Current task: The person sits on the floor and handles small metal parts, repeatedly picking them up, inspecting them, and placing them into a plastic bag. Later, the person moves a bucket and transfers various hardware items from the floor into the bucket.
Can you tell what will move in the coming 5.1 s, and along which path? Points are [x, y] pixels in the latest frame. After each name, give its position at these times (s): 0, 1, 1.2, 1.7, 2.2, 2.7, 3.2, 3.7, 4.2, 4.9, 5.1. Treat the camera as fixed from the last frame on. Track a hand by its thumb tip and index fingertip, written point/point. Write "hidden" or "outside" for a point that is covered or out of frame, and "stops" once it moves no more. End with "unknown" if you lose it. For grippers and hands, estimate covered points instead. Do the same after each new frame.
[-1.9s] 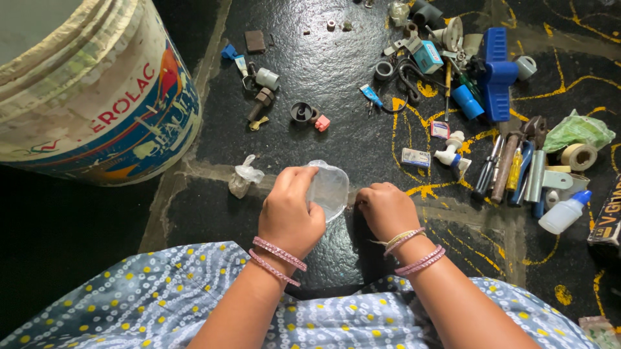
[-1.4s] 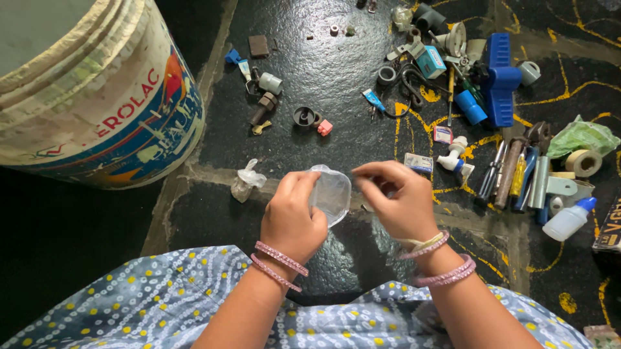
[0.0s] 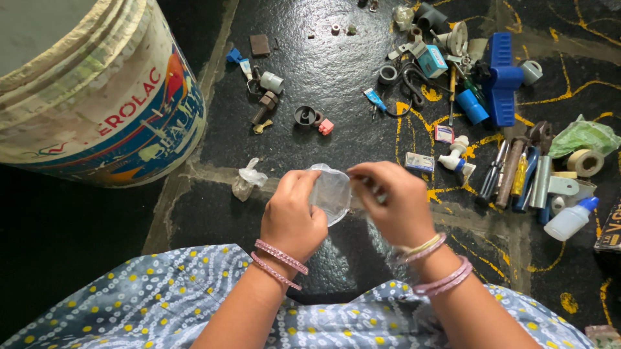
clear plastic bag: [332, 195] [329, 195] [329, 190] [318, 191] [347, 194] [317, 219] [342, 192] [352, 190] [337, 190] [345, 175] [344, 183]
left hand: [312, 205]/[317, 172] [311, 205]/[317, 171] [313, 204]/[319, 172] [303, 201]/[306, 170] [291, 200]/[282, 169] [338, 234]/[290, 169] [328, 224]/[306, 180] [302, 188]/[308, 186] [298, 183]/[306, 182] [330, 204]/[337, 211] [321, 202]/[327, 203]
right hand: [353, 188]/[353, 177] [344, 188]/[346, 180] [336, 202]/[339, 190] [335, 204]/[332, 179] [359, 186]/[361, 158] [341, 225]/[327, 186] [385, 182]/[379, 150] [394, 178]/[388, 147] [346, 194]/[371, 139] [343, 184]/[372, 137] [353, 178]/[376, 138]

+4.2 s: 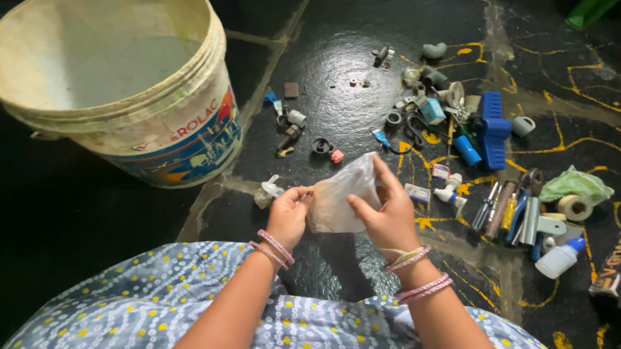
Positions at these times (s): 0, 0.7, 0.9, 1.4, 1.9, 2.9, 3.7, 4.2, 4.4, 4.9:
clear plastic bag: [343, 199] [349, 185] [348, 191] [332, 219] [330, 208] [325, 209] [341, 206] [336, 212] [335, 208] [329, 198]
left hand: [311, 193]/[318, 193] [335, 209]/[342, 217] [328, 208]/[334, 211] [328, 220]/[327, 220] [326, 207]/[331, 206] [317, 213]/[320, 213] [329, 222]/[335, 223] [335, 212]/[343, 207] [332, 202]/[336, 205] [324, 191]/[317, 198]
right hand: [348, 198]/[371, 155] [346, 191]/[372, 154] [353, 184]/[374, 153] [328, 225]/[325, 200] [338, 204]/[332, 199] [339, 213]/[326, 190] [351, 197]/[344, 193] [340, 208]/[335, 198] [332, 214]/[326, 205] [323, 217]/[317, 213]

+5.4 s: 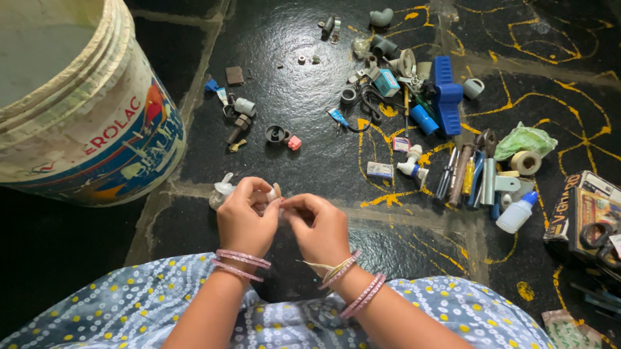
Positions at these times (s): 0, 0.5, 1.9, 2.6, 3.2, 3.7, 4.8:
clear plastic bag: [275, 199] [288, 203] [284, 203] [285, 228] [290, 226] [289, 212] [338, 189]
left hand: [279, 199]/[267, 191] [283, 204]/[278, 190] [276, 204]/[254, 158] [282, 221]/[277, 186] [284, 213]/[275, 186] [281, 203]/[274, 195] [218, 170]/[211, 167]
right hand: [289, 212]/[288, 206] [300, 200]/[298, 194] [299, 210]/[293, 201] [296, 216]/[304, 201] [290, 210]/[290, 202] [284, 217]/[284, 207] [346, 170]/[342, 175]

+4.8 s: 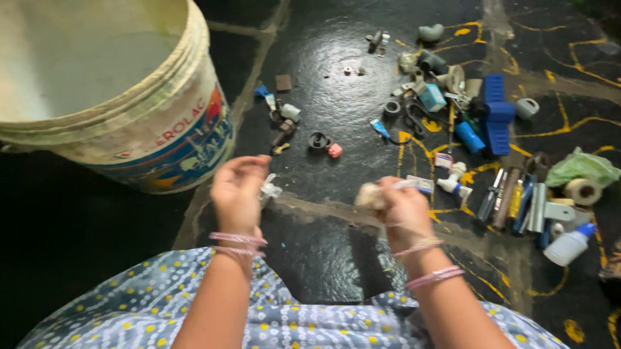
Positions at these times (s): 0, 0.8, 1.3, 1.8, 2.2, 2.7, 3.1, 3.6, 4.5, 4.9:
clear plastic bag: [374, 196] [405, 210] [380, 188] [374, 187] [382, 191] [376, 213] [389, 198] [406, 229] [411, 225] [413, 224]
small knotted pouch of metal parts: [269, 190] [254, 189] [263, 177] [235, 189] [248, 182] [380, 200] [395, 206] hidden hidden hidden
small blue and white box: [420, 184] [420, 184] [420, 184] [420, 184] [420, 184] [420, 184] [420, 184] [420, 184] [429, 179] [433, 176]
left hand: [264, 169]/[258, 165] [266, 209]/[269, 192] [245, 169]/[259, 160] [215, 165]/[229, 176] [205, 165]/[243, 166] [310, 183]/[353, 180] [274, 174]/[291, 182] [272, 176]/[278, 181] [289, 177]/[283, 175] [289, 179]/[282, 176]
right hand: [384, 178]/[379, 182] [433, 171]/[412, 188] [427, 167]/[379, 175] [424, 166]/[360, 177] [420, 169]/[373, 178] [381, 174]/[365, 182] [387, 211]/[394, 194] [424, 227]/[423, 218] [423, 209]/[414, 184] [441, 172]/[438, 164]

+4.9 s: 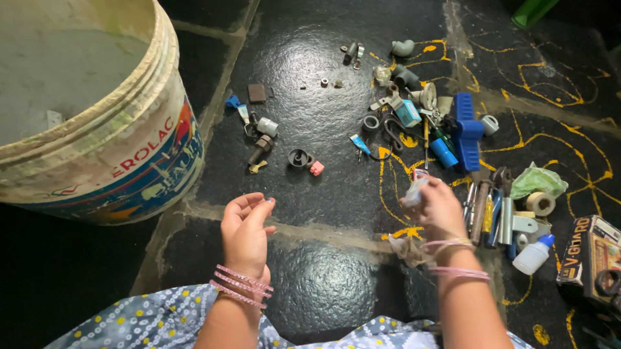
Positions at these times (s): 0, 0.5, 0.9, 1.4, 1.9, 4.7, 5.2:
white Nerolac paint bucket: [95, 109] [95, 109] [95, 109] [95, 109] [92, 96] hidden [94, 156]
pink plastic piece: [316, 169] [316, 169] [316, 169] [316, 169] [316, 169] hidden [378, 190]
light grey pipe fitting: [268, 127] [268, 127] [268, 127] [268, 127] [268, 127] hidden [371, 174]
brown square block: [256, 93] [256, 93] [256, 93] [256, 93] [256, 93] hidden [374, 145]
small blue plastic piece: [233, 101] [233, 101] [233, 101] [233, 101] [233, 101] hidden [356, 155]
left hand: [268, 201]/[260, 197] [271, 202]/[263, 198] [272, 200]/[263, 196] [191, 203]/[163, 202] [78, 129]/[54, 158] unknown
right hand: [421, 187]/[416, 178] [404, 205]/[413, 208] [390, 239]/[409, 229] [374, 235]/[385, 220] [373, 238]/[381, 227] [316, 129]/[313, 115] [378, 181]/[389, 148]

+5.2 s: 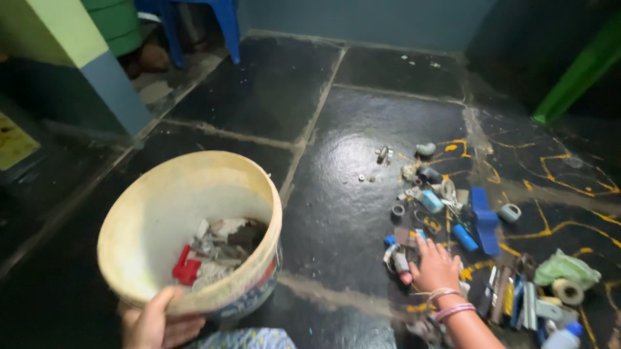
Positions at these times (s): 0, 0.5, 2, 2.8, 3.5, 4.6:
white Nerolac paint bucket: [192, 238] [215, 242] [326, 258] [326, 258] [326, 258] [332, 275]
rusty metal rod: [501, 294] [501, 294] [501, 294] [515, 301] [533, 265] [331, 272]
pink plastic piece: [406, 277] [427, 295] [427, 295] [427, 295] [427, 295] hidden
light grey pipe fitting: [400, 262] [419, 277] [419, 277] [419, 277] [419, 277] hidden
brown square block: [402, 236] [420, 249] [420, 249] [420, 249] hidden hidden
small blue plastic piece: [389, 240] [401, 245] hidden hidden hidden hidden
left hand: [173, 291]/[177, 288] [204, 283]/[211, 289] [365, 310]/[342, 278] [360, 305]/[336, 283] [357, 300]/[340, 287] [337, 289]/[336, 308]
right hand: [410, 266]/[420, 236] [466, 306]/[488, 288] [546, 324]/[549, 323] [506, 318]/[500, 325] [532, 300]/[516, 289] outside

